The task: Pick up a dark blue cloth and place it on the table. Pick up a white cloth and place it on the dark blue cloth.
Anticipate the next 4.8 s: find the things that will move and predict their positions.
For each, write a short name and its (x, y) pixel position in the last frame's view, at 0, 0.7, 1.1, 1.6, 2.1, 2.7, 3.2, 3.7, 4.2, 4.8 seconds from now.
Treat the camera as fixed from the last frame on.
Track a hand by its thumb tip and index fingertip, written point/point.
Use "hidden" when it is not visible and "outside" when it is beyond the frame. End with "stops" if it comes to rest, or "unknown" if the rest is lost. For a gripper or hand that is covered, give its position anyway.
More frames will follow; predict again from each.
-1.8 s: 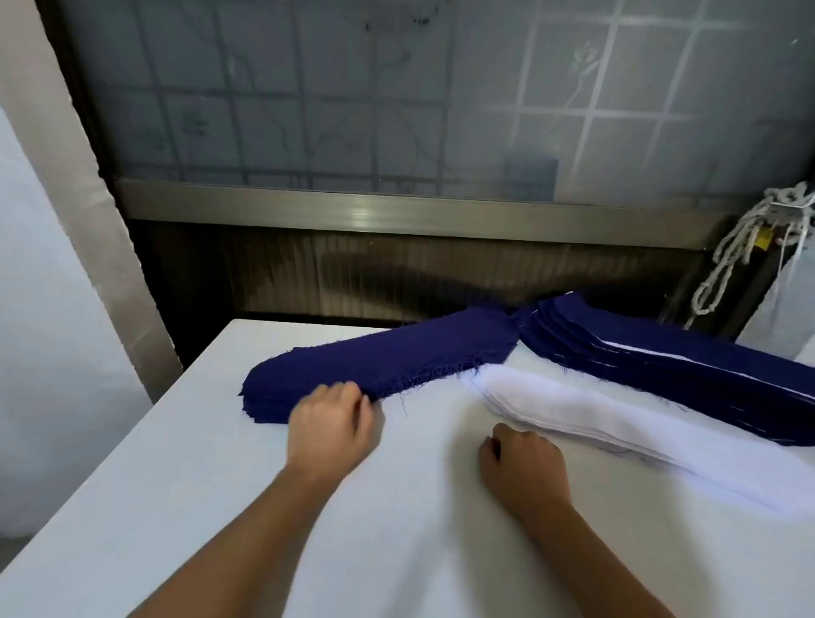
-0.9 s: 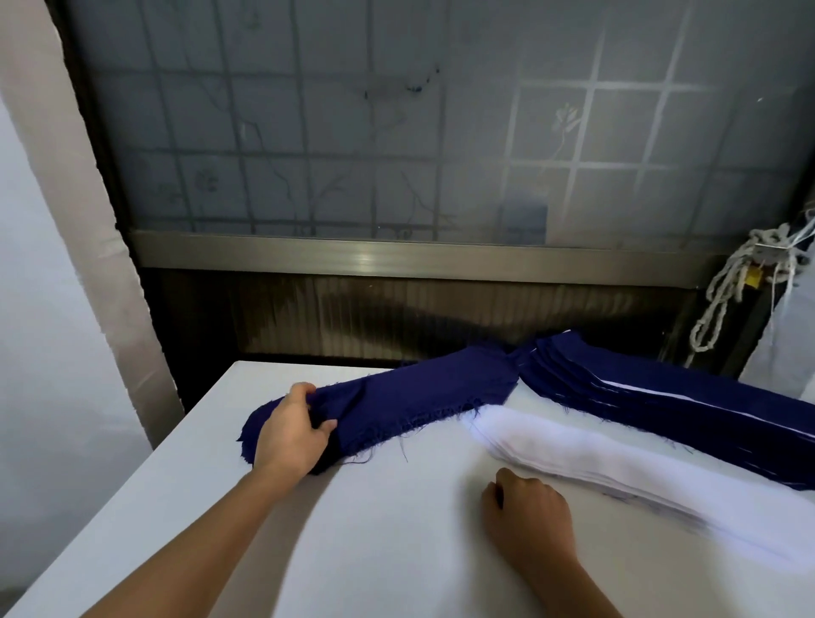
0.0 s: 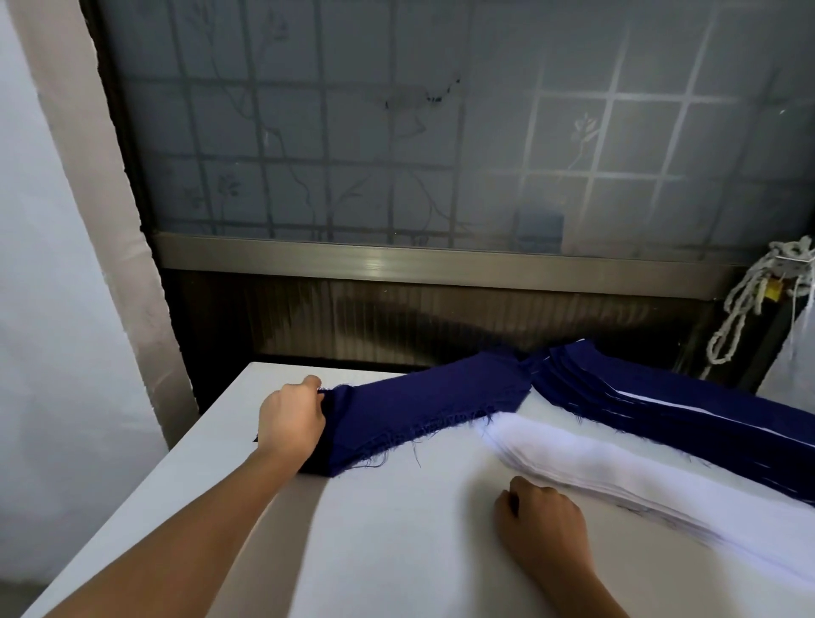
dark blue cloth strip: (401, 403) (419, 400) (466, 443) (439, 500) (482, 511) (521, 554) (524, 576) stops
white cloth strip: (656, 474) (656, 474) (656, 474) (656, 474) (656, 474) (656, 474) (656, 474) (662, 487) (664, 505) (549, 552)
left hand: (311, 390)/(312, 385) (376, 421)/(358, 436) (462, 537)/(452, 542) (300, 475)/(305, 482) (313, 465)/(315, 478) (369, 499)/(363, 485) (368, 502)/(361, 513) (364, 499)/(360, 508) (377, 491)/(370, 507) (403, 500)/(405, 513)
right hand: (508, 493)/(525, 517) (509, 496)/(526, 519) (498, 504)/(504, 444) (507, 510)/(510, 499) (634, 515)/(635, 533) (691, 553)/(698, 536) (556, 449)/(549, 440) (560, 450)/(552, 445) (528, 456)/(523, 468) (467, 525)/(447, 474)

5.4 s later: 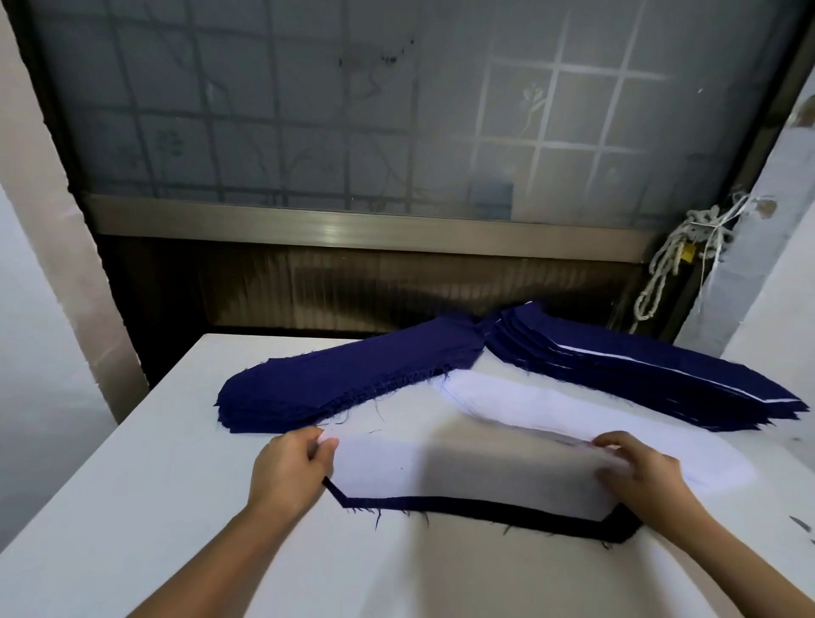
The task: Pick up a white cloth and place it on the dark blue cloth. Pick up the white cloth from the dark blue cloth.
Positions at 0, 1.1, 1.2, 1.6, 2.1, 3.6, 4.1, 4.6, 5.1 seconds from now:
white cloth strip: (478, 468) (468, 470) (469, 470) (479, 468) (493, 488) stops
white cloth strip: (599, 418) (599, 418) (599, 418) (599, 418) (599, 418) (599, 418) (491, 461) (496, 455) (478, 459)
left hand: (326, 439)/(309, 465) (331, 438)/(324, 452) (330, 439)/(323, 452) (339, 439)/(325, 451) (341, 439)/(331, 458) (338, 431)/(331, 450) (361, 448)/(332, 472) (342, 432)/(326, 455) (334, 439)/(327, 458)
right hand: (605, 471)/(594, 451) (613, 473)/(610, 457) (616, 475)/(613, 460) (637, 484)/(641, 463) (488, 385)/(486, 383) (511, 387)/(504, 392) (369, 470)/(374, 457) (426, 443)/(418, 425) (521, 456)/(519, 443)

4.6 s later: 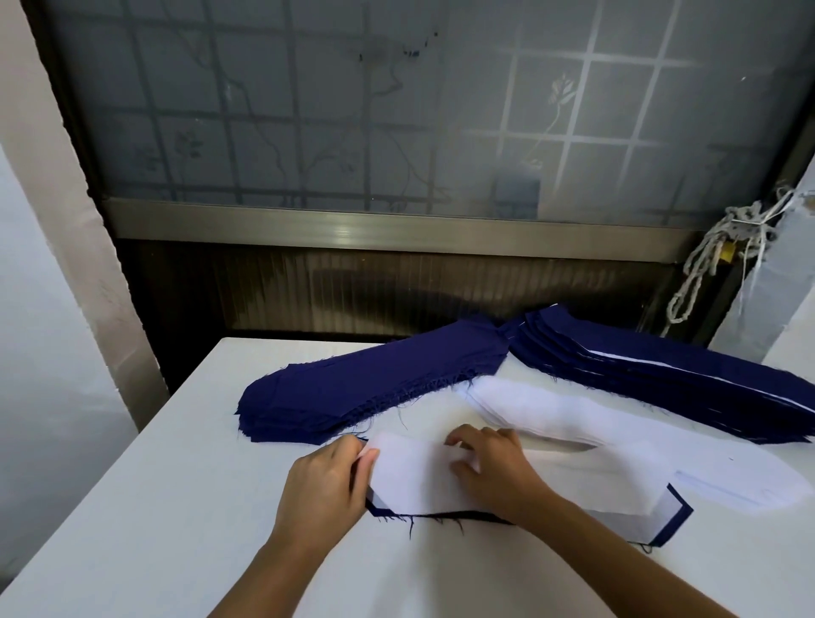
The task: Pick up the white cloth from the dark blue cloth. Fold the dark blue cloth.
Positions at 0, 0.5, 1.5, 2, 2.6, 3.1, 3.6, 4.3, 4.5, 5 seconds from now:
white cloth strip: (535, 474) (514, 477) (529, 474) (527, 480) (519, 475) (597, 421) (593, 414) (635, 426) stops
white cloth strip: hidden hidden hidden hidden hidden (519, 484) (519, 484) (538, 491) (545, 485) (495, 476)
left hand: (368, 445)/(352, 469) (360, 451)/(352, 471) (382, 455)/(349, 477) (385, 464)/(381, 434) (370, 450)/(362, 464) (444, 384)/(454, 376) (410, 415)/(405, 409) (372, 461)/(392, 449) (381, 474)/(410, 460) (340, 437)/(357, 432)
right hand: (454, 456)/(444, 436) (555, 471)/(552, 457) (397, 460)/(387, 436) (395, 470)/(383, 412) (618, 480)/(595, 448) (731, 435)/(740, 410) (704, 452)/(717, 431) (477, 481)/(467, 474) (458, 477)/(442, 430) (543, 474)/(532, 460)

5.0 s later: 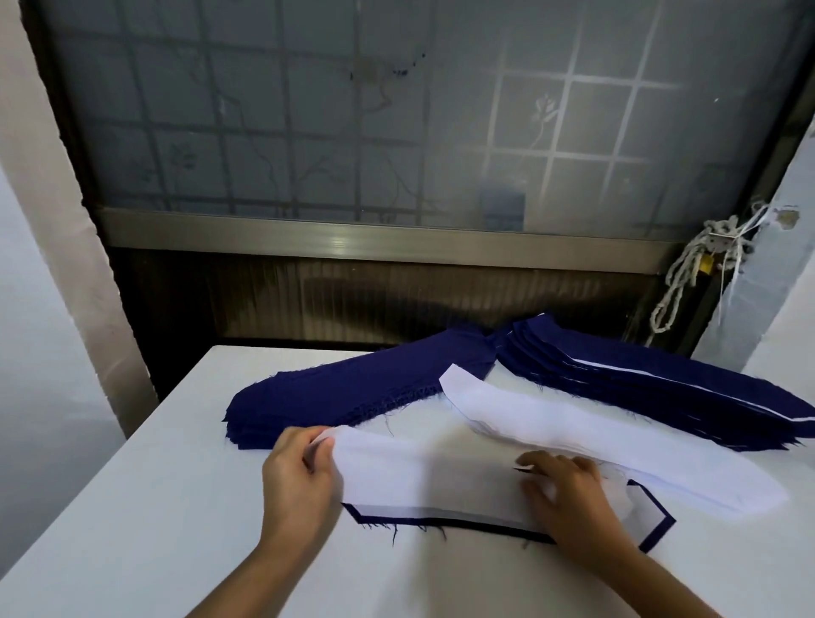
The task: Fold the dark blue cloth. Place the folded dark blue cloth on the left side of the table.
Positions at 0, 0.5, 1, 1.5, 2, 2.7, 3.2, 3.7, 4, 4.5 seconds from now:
dark blue cloth strip: (360, 381) (360, 381) (360, 381) (360, 381) (366, 380) (379, 376) (435, 356) (476, 423) (464, 464) (495, 491)
left hand: (325, 444)/(341, 438) (338, 451)/(339, 457) (335, 456)/(333, 458) (318, 440)/(304, 419) (283, 392)/(271, 392) (301, 374)/(285, 383) (431, 333)/(436, 326) (513, 515)/(497, 497) (377, 419)/(371, 426) (344, 436)/(338, 444)
right hand: (525, 480)/(514, 467) (631, 482)/(633, 468) (623, 493)/(623, 467) (649, 521)/(646, 488) (634, 510)/(634, 500) (634, 514)/(634, 501) (632, 523)/(633, 502) (481, 516)/(466, 491) (554, 489)/(544, 467) (635, 477)/(640, 453)

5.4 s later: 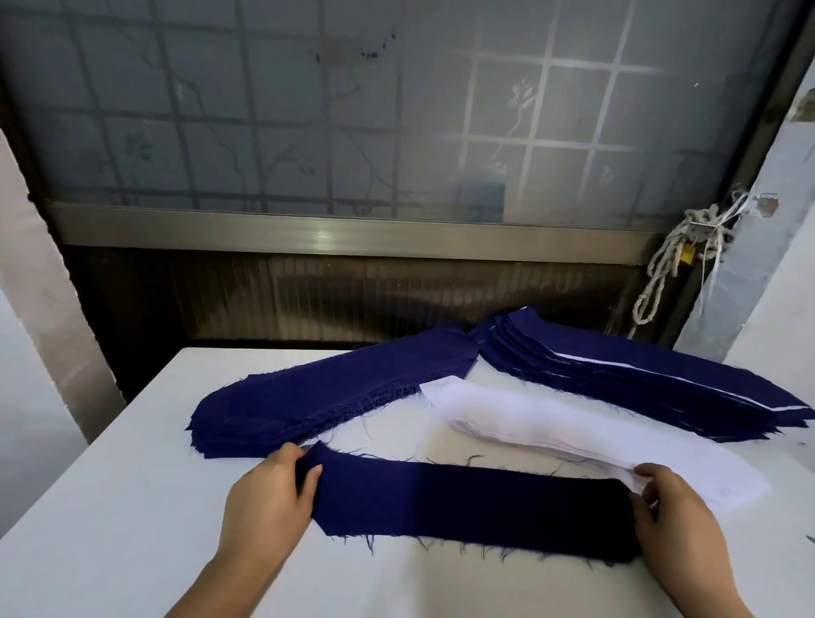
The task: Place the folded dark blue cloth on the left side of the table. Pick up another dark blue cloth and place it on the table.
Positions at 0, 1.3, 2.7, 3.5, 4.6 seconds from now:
dark blue cloth strip: (471, 506) hidden hidden (148, 522) (148, 522)

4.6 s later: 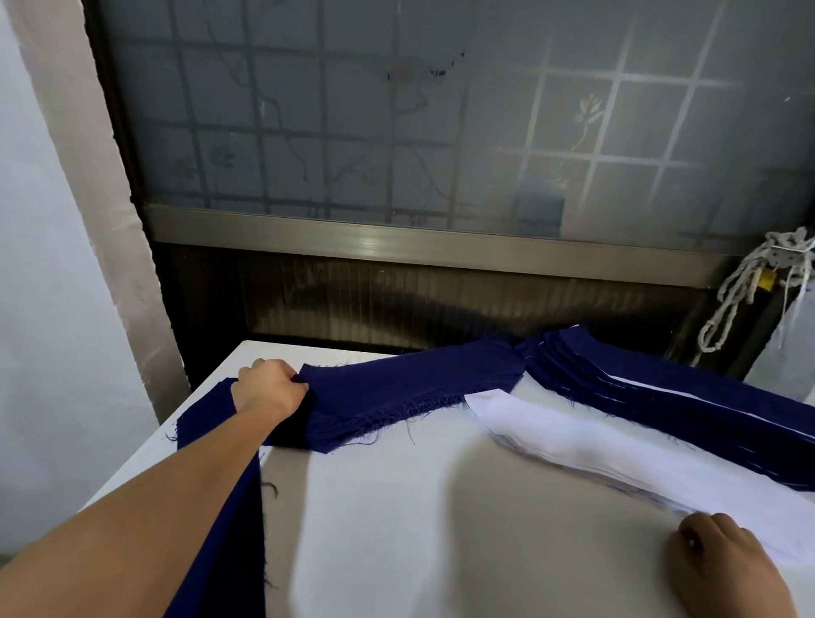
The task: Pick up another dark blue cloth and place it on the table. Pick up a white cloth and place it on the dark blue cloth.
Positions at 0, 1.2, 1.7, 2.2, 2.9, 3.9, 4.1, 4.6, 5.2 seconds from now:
white cloth strip: (637, 452) (637, 452) (637, 452) (637, 452) (637, 452) (637, 452) (648, 462) (630, 450) (616, 466)
dark blue cloth strip: (395, 385) (413, 382) (420, 391) (425, 440) (487, 481) (517, 529) stops
left hand: (302, 380)/(291, 376) (366, 440)/(380, 423) (372, 453)/(380, 446) (348, 444)/(358, 442) (345, 439)/(347, 435) (377, 470)/(373, 467) (376, 475)/(373, 473) (378, 464)/(373, 473) (384, 459)/(380, 461)
right hand: (693, 561)/(689, 554) (699, 582)/(690, 569) (473, 477)/(458, 415) (494, 445)/(492, 430) (659, 484)/(641, 445) (592, 452)/(584, 451) (552, 429)/(545, 410) (539, 415)/(537, 411) (485, 403)/(502, 425)

